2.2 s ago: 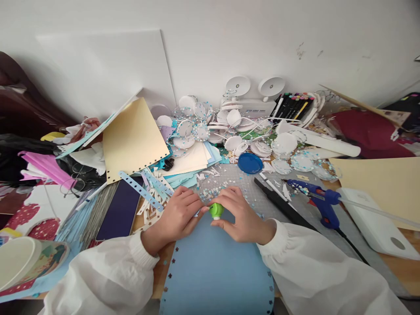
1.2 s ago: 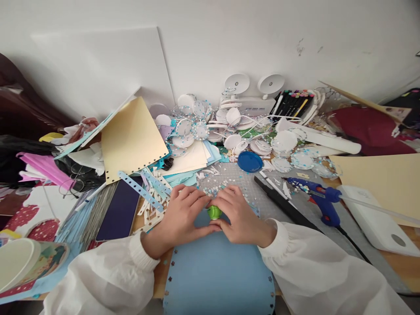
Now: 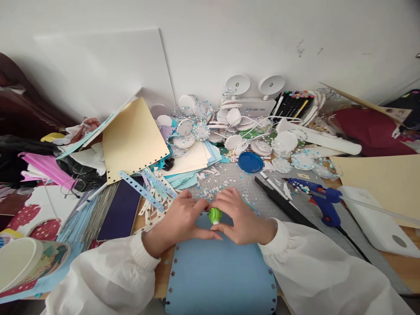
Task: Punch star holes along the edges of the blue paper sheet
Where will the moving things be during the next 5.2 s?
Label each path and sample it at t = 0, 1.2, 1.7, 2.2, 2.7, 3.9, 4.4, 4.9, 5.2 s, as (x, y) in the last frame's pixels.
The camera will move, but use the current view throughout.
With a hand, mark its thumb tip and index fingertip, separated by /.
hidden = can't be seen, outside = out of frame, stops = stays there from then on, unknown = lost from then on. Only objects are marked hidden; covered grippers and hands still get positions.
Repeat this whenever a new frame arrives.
green star hole punch: (215, 215) (224, 193) (228, 189) (225, 191) (223, 203) (219, 215) stops
blue paper sheet with star holes: (220, 265) (213, 265) (213, 264) (214, 263) (217, 263) (216, 264) (216, 269) (217, 272) (216, 275)
left hand: (222, 240)/(205, 214) (217, 236)/(200, 217) (211, 220)/(202, 221) (211, 219)/(217, 198) (210, 217)/(205, 223) (208, 215)/(206, 219) (224, 225)/(209, 214) (225, 225)/(210, 213) (224, 229)/(208, 217)
right hand: (212, 225)/(212, 217) (223, 195)/(219, 197) (234, 182)/(216, 197) (230, 185)/(216, 196) (217, 215)/(215, 203) (214, 223)/(215, 216) (217, 220)/(222, 220) (223, 218)/(222, 219) (221, 221)/(221, 221)

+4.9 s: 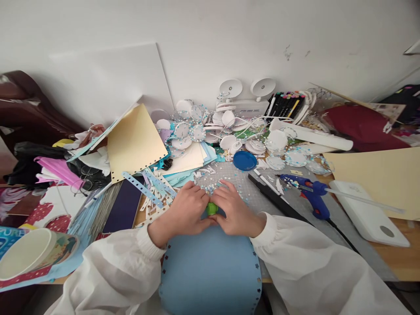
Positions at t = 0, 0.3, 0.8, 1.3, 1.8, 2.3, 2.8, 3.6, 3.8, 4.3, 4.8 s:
blue paper sheet with star holes: (210, 260) (209, 262) (208, 261) (216, 259) (202, 259) (199, 259) (200, 260) (192, 261) (191, 261) (193, 260) (189, 258)
left hand: (218, 218)/(205, 208) (217, 222)/(203, 211) (215, 220)/(201, 210) (217, 222)/(197, 210) (210, 235)/(195, 209) (213, 225)/(199, 206) (217, 224)/(203, 209) (213, 232)/(200, 204) (214, 231)/(200, 204) (218, 223)/(204, 208) (216, 232)/(201, 203)
right hand: (216, 212)/(215, 212) (215, 215)/(214, 214) (211, 214)/(212, 212) (212, 212)/(210, 208) (207, 220)/(205, 209) (210, 214)/(210, 211) (213, 213)/(214, 214) (209, 217)/(206, 209) (210, 216)/(208, 211) (213, 214)/(214, 214) (210, 217)/(210, 209)

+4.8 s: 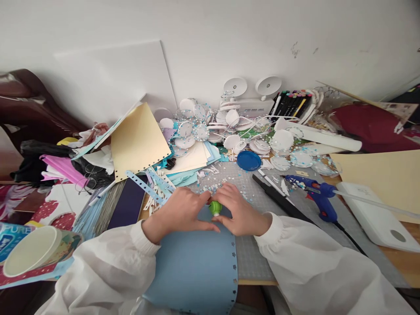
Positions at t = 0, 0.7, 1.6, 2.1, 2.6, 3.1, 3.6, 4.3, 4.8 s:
green star hole punch: (215, 207) (216, 208) (220, 189) (212, 198) (209, 193) (208, 192) (206, 193) (208, 197) (208, 197)
blue paper sheet with star holes: (193, 258) (194, 258) (194, 243) stops
teal tweezers: (241, 198) (241, 198) (241, 198) (241, 198) (241, 190) (247, 176) (249, 182) (241, 194) (243, 188)
left hand: (220, 233)/(204, 203) (221, 220)/(208, 208) (211, 208)/(212, 198) (212, 206)/(213, 192) (209, 201)/(209, 186) (209, 200)/(209, 186) (209, 199)/(208, 187) (210, 204)/(209, 191) (211, 204)/(211, 191)
right hand: (214, 217)/(214, 209) (221, 212)/(220, 213) (216, 196)/(214, 185) (222, 197)/(217, 182) (231, 185)/(232, 188) (242, 174)/(242, 172) (234, 184)/(233, 180) (226, 196)/(223, 190) (229, 189)/(227, 185)

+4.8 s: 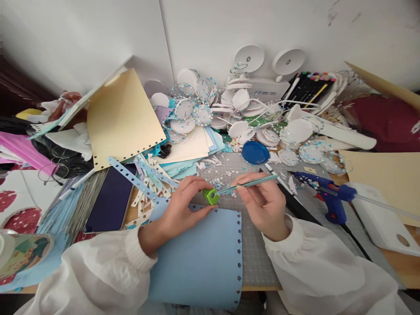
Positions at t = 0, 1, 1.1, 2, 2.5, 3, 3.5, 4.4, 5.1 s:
teal tweezers: (248, 184) (248, 184) (248, 187) (251, 198) (241, 188) (246, 177) (252, 194) (248, 173) (238, 175)
left hand: (214, 204)/(215, 189) (210, 197)/(210, 183) (211, 198)/(212, 185) (207, 208)/(217, 203) (213, 209)/(212, 196) (213, 207)/(213, 192) (214, 209)/(215, 194) (212, 205)/(212, 191) (211, 208)/(222, 201)
right hand: (239, 189)/(239, 185) (239, 188)/(240, 184) (239, 190)/(239, 185) (246, 205)/(243, 202) (238, 192)/(234, 190) (246, 177)/(247, 176) (242, 196)/(240, 195) (241, 177)/(240, 175) (221, 197)/(214, 202)

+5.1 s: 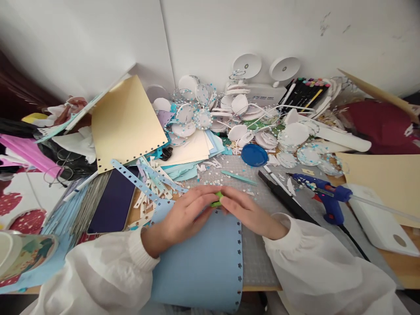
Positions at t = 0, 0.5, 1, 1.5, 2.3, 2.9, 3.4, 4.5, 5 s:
green star hole punch: (217, 199) (238, 181) (229, 192) (222, 200) (218, 202) (220, 202) (219, 203) (224, 196) (223, 200)
blue paper sheet with star holes: (197, 255) (198, 254) (196, 246) (195, 248) (195, 248) (195, 249) (196, 253) (189, 253) (186, 251)
left hand: (212, 209)/(223, 201) (214, 215)/(209, 211) (208, 204)/(207, 204) (208, 204)/(207, 208) (205, 204)/(207, 206) (204, 204)/(207, 204) (228, 228)/(213, 198) (226, 228)/(207, 193) (224, 222)/(204, 194)
right hand: (221, 198)/(215, 203) (233, 187)/(236, 175) (225, 204)/(222, 184) (218, 211)/(215, 193) (215, 215)/(210, 194) (216, 215)/(214, 200) (216, 211)/(215, 202) stops

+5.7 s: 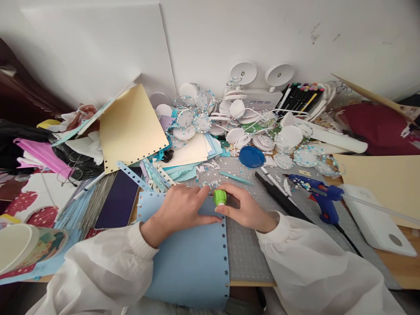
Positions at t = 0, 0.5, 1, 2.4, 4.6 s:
green star hole punch: (220, 198) (219, 201) (219, 200) (220, 198) (245, 172)
blue paper sheet with star holes: (185, 245) (183, 244) (184, 244) (188, 245) (191, 295)
left hand: (221, 221)/(203, 197) (222, 221)/(202, 202) (223, 216)/(201, 202) (230, 222)/(207, 201) (130, 251)/(139, 240)
right hand: (214, 207)/(214, 198) (214, 211)/(215, 201) (215, 209)/(215, 201) (215, 208)/(218, 200) (240, 174)/(239, 173)

